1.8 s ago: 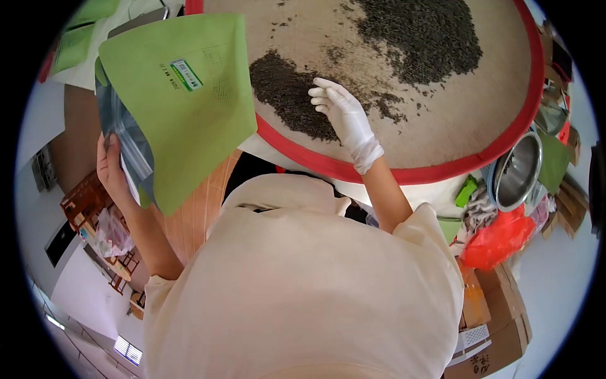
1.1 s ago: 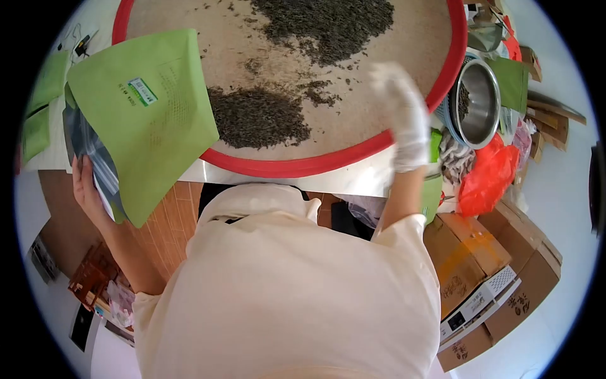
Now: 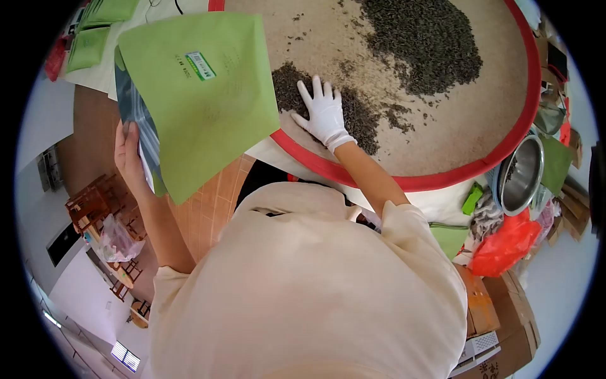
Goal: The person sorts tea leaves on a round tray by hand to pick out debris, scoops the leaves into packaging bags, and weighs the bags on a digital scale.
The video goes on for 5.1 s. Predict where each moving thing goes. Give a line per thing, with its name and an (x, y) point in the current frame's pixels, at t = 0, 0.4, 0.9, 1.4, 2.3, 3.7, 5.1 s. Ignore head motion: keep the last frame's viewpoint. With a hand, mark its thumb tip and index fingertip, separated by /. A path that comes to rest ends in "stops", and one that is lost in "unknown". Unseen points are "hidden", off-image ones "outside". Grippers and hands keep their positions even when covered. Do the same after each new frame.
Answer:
green foil-lined tea pouch: (194, 98) (227, 83) (306, 97) (298, 95) (211, 94) (272, 89) (257, 73)
left hand: (132, 127)/(131, 112) (159, 97)/(158, 78) (263, 79)/(276, 57) (260, 70)/(269, 54) (144, 102)/(146, 87) (222, 74)/(230, 53) (207, 65)/(211, 41)
right hand: (297, 114)/(305, 82) (312, 113)/(315, 101) (381, 87)/(369, 75) (342, 96)/(325, 77) (304, 127)/(300, 111) (366, 99)/(354, 96) (388, 192)/(387, 189)

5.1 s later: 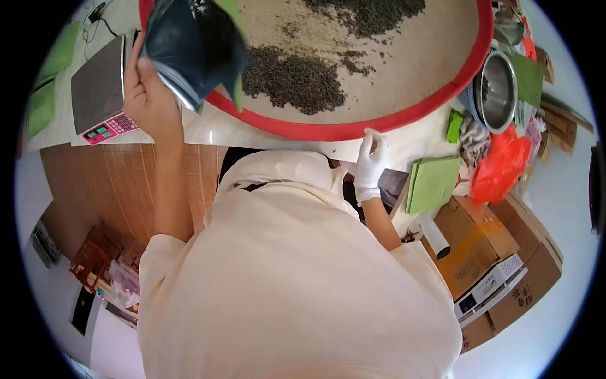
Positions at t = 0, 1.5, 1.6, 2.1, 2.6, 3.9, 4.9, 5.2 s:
green foil-lined tea pouch: (197, 49) (158, 64) (153, 68) (147, 77) (144, 84) (142, 89) (144, 94) (145, 86)
left hand: (146, 57)/(146, 36) (99, 95)/(98, 78) (97, 97)/(95, 81) (93, 108)/(91, 91) (94, 116)/(91, 100) (91, 119)/(88, 102) (92, 122)/(89, 106) (90, 114)/(87, 98)
right hand: (366, 135)/(364, 133) (315, 90)/(318, 67) (308, 102)/(317, 74) (263, 80)/(259, 58) (249, 92)/(240, 79) (252, 103)/(236, 91) (300, 96)/(286, 81) (267, 91)/(251, 77)

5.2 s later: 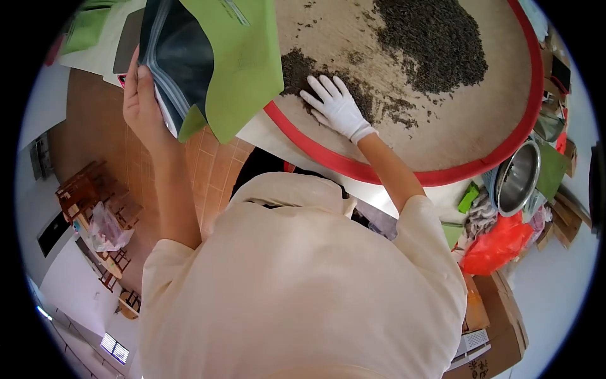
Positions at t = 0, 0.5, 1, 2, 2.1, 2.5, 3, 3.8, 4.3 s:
green foil-lined tea pouch: (208, 64) (213, 63) (224, 60) (309, 74) (300, 77) (256, 44) (237, 56) (240, 60) (244, 60)
left hand: (142, 68)/(144, 48) (149, 65)/(151, 46) (158, 60)/(162, 40) (281, 44)/(293, 22) (276, 42)/(289, 22) (209, 22)/(220, 4) (189, 40)/(196, 20) (192, 43)/(197, 22) (195, 41)/(201, 19)
right hand: (315, 111)/(306, 92) (305, 112)/(305, 78) (304, 108)/(304, 92) (330, 37)/(320, 28) (305, 52)/(311, 36) (410, 80)/(397, 64) (349, 99)/(341, 84) (343, 104)/(335, 89) (333, 107)/(325, 89)

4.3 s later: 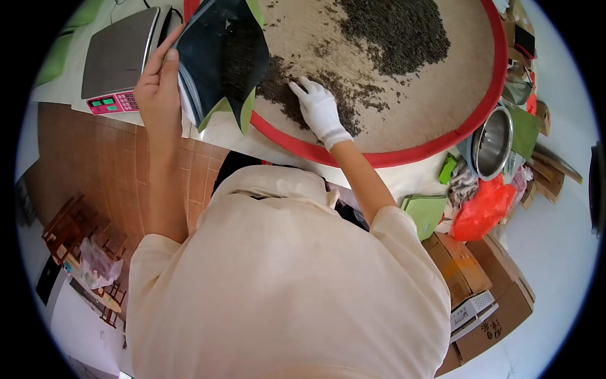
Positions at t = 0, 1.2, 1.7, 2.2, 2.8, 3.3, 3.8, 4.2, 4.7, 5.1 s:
green foil-lined tea pouch: (223, 63) (224, 60) (226, 68) (219, 81) (223, 86) (291, 78) (292, 86) (235, 50) (215, 67) (271, 70)
left hand: (173, 47)/(176, 26) (175, 47)/(182, 27) (175, 50)/(180, 30) (166, 63)/(172, 41) (166, 66)/(171, 42) (252, 48)/(263, 30) (267, 52)/(278, 33) (178, 40)/(185, 19) (165, 57)/(170, 36) (229, 49)/(237, 28)
right hand: (306, 100)/(297, 85) (340, 116)/(335, 99) (314, 128)/(324, 116) (283, 127)/(278, 102) (299, 91)/(299, 92) (385, 67)/(374, 69) (311, 59)/(303, 48) (354, 106)/(357, 96) (320, 100)/(318, 87) (351, 95)/(352, 83)

